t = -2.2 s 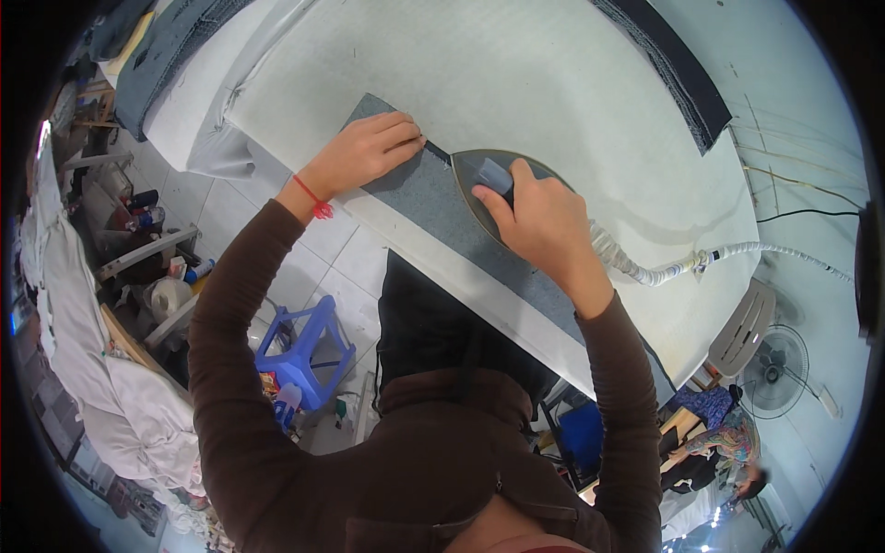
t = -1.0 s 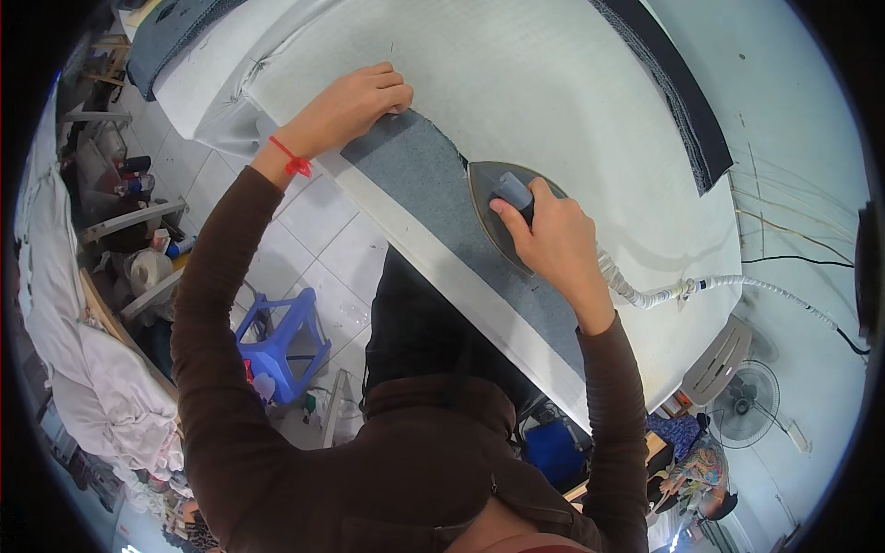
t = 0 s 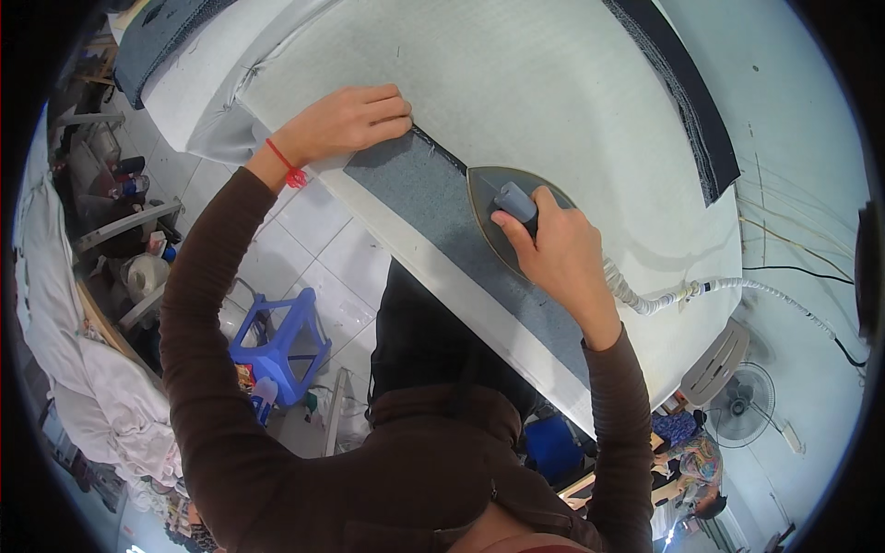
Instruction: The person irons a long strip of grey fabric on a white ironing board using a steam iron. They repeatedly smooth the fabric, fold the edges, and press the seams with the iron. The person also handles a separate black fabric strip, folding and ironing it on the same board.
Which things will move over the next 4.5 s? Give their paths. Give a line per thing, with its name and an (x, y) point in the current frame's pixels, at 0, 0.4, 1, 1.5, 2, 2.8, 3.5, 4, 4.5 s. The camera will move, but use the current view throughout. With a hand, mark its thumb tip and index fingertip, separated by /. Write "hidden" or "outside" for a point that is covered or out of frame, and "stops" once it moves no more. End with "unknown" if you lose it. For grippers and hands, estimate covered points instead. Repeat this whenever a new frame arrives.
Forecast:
steam iron: (516, 214) (504, 198) (485, 178) (474, 169) (445, 150) (546, 265) (620, 256) (541, 185) (501, 167)
long grey and dark denim strip: (534, 307) (527, 296) (511, 278) (501, 270) (496, 267) (510, 283) (536, 293) (526, 281) (527, 275)
left hand: (385, 132)/(396, 121) (381, 137)/(398, 123) (381, 137)/(391, 128) (366, 139)/(385, 126) (309, 155)/(318, 143) (398, 111)/(377, 106) (368, 100)/(352, 98) (367, 108)/(357, 112) (377, 118)/(370, 125)
right hand: (495, 215)/(536, 218) (480, 199)/(525, 203) (455, 176)/(503, 182) (440, 165)/(490, 170) (412, 138)/(461, 140) (538, 270)/(568, 268) (639, 250)/(644, 260) (546, 174)/(566, 179) (496, 142)/(521, 154)

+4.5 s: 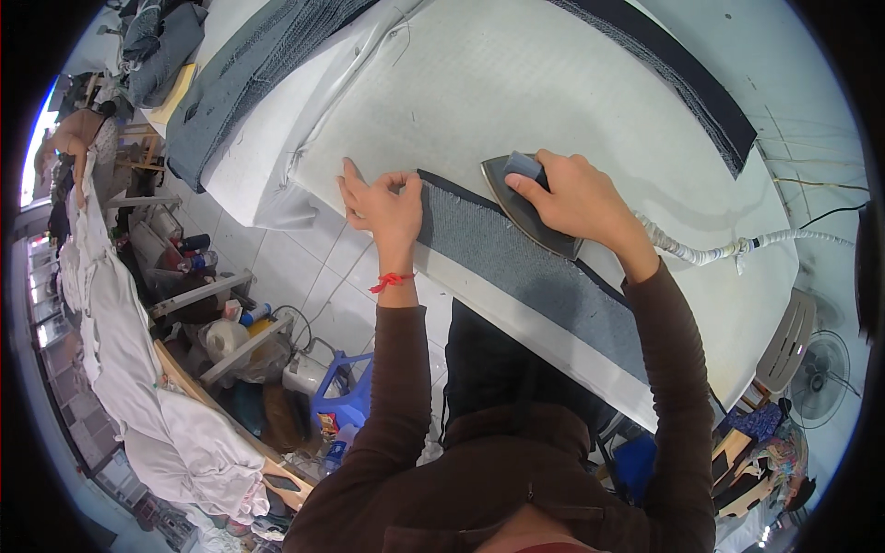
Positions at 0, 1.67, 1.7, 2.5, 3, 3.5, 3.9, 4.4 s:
steam iron: (528, 196) (461, 170) (463, 171) (653, 116) stops
long grey and dark denim strip: (567, 288) (561, 297) (561, 297) (612, 326) (628, 338) (611, 318) (612, 322) (672, 406)
left hand: (414, 176)/(410, 183) (314, 198)/(312, 196) (321, 194)/(319, 190) (394, 149)/(384, 151) (362, 125)/(351, 125) (380, 145)/(376, 137) (401, 154)/(403, 144) (449, 206)/(455, 177)
right hand: (513, 177)/(540, 181) (429, 182)/(468, 172) (432, 181)/(471, 172) (723, 413)/(720, 411) (702, 431)/(700, 429) (714, 403)/(704, 401) (709, 431)/(722, 419) (774, 450)/(777, 471)

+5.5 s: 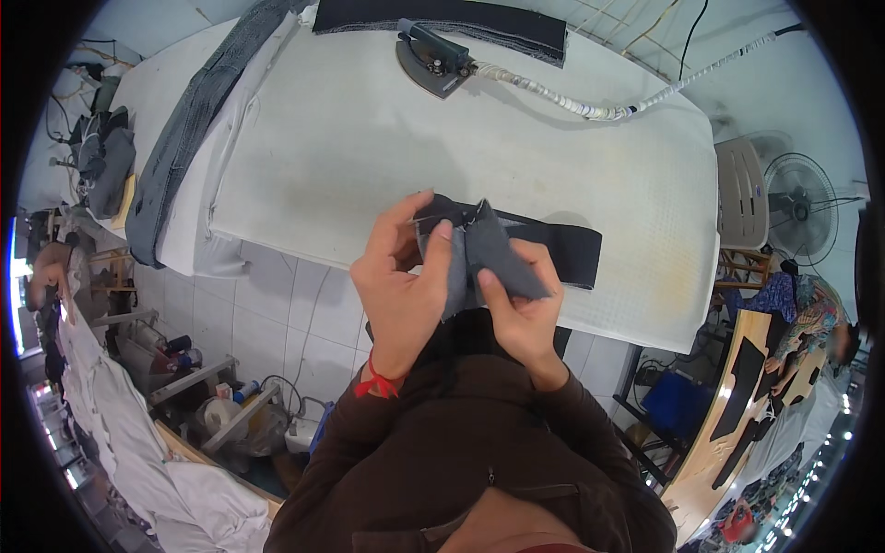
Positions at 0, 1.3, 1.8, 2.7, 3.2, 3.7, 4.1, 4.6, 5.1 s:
long grey and dark denim strip: (532, 253) (608, 266) (640, 301) (612, 317) (752, 352) (797, 477) (756, 351) (635, 298) (498, 246)
left hand: (443, 226)/(427, 197) (521, 271)/(524, 256) (571, 283)/(559, 267) (544, 248)/(543, 221) (531, 266)/(538, 258) (554, 345)/(594, 313) (558, 344)/(582, 324) (394, 257)/(387, 249) (361, 203)/(357, 196)
right hand: (482, 277)/(495, 245) (555, 285)/(555, 271) (570, 288)/(570, 281) (654, 312)/(666, 312) unknown

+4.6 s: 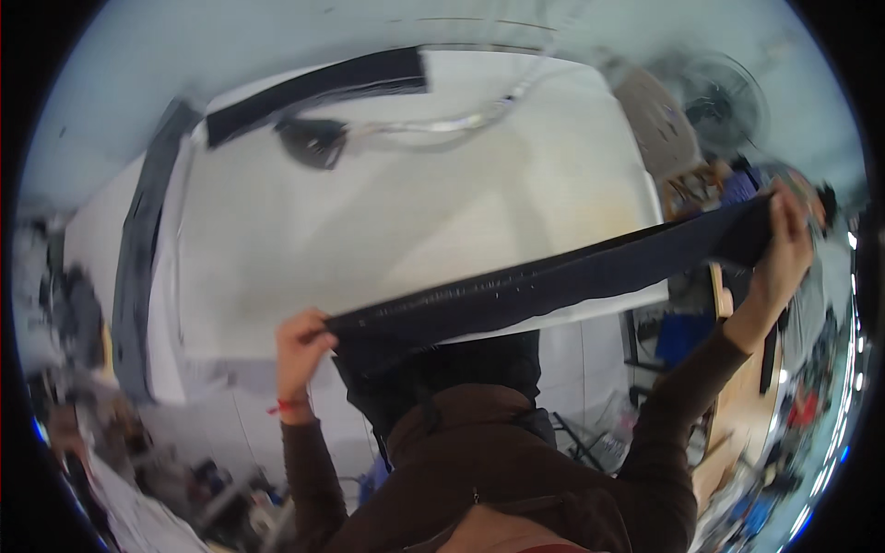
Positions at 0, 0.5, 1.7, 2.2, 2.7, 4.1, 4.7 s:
long grey and dark denim strip: (546, 288) (427, 285) (437, 277) stops
left hand: (333, 339)/(325, 333) (295, 298)/(290, 293) (291, 298)/(281, 294) (291, 333)/(285, 340) (289, 306)/(277, 298) (288, 295)/(284, 298) (291, 295)/(281, 289)
right hand: (771, 195)/(772, 181) (578, 223)/(575, 218) (570, 226)/(568, 217) (573, 260)/(578, 264) (563, 233)/(572, 236) (570, 225)/(575, 229) (570, 226)/(577, 225)

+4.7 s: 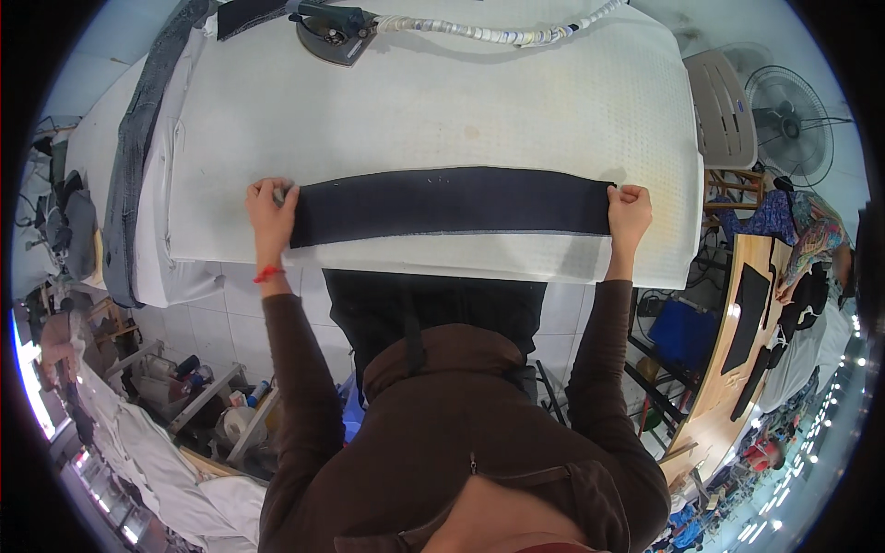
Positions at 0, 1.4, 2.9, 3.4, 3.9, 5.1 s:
long grey and dark denim strip: (454, 202) (455, 202) (421, 201) (449, 211) (436, 201) (425, 204)
left hand: (294, 189)/(284, 181) (293, 195)/(277, 198) (432, 217)/(447, 225) (136, 199)/(145, 190) (196, 205)/(202, 214) (233, 205)/(241, 206)
right hand: (614, 186)/(622, 189) (608, 198)/(616, 206) (523, 213)/(526, 211) (760, 206)/(762, 206) (740, 225)/(743, 229) (437, 198)/(432, 193)

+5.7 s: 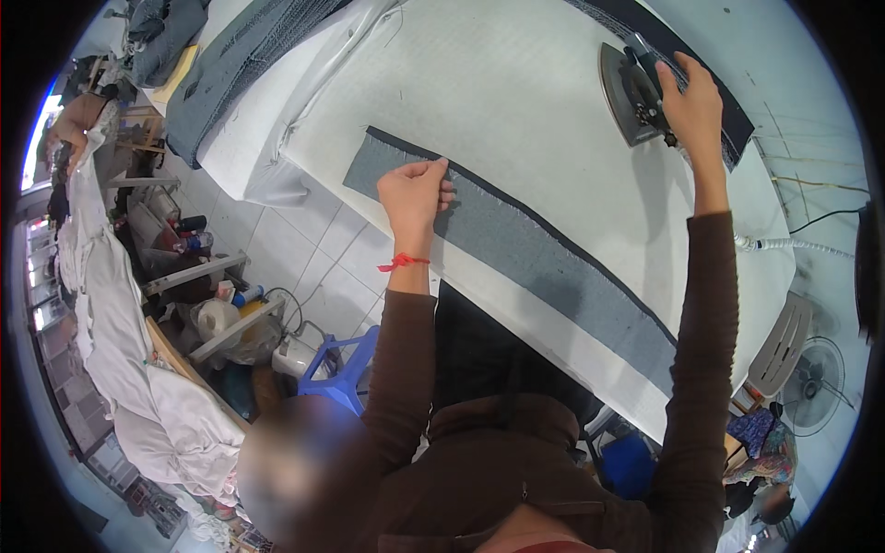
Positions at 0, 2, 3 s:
steam iron: (636, 91) (503, 181) (632, 85)
long grey and dark denim strip: (553, 268) (567, 281) (549, 268)
left hand: (440, 160)/(439, 169) (431, 172)/(418, 183) (362, 121)/(339, 123)
right hand: (655, 61)/(672, 52) (472, 176)/(502, 163) (716, 384)/(717, 384)

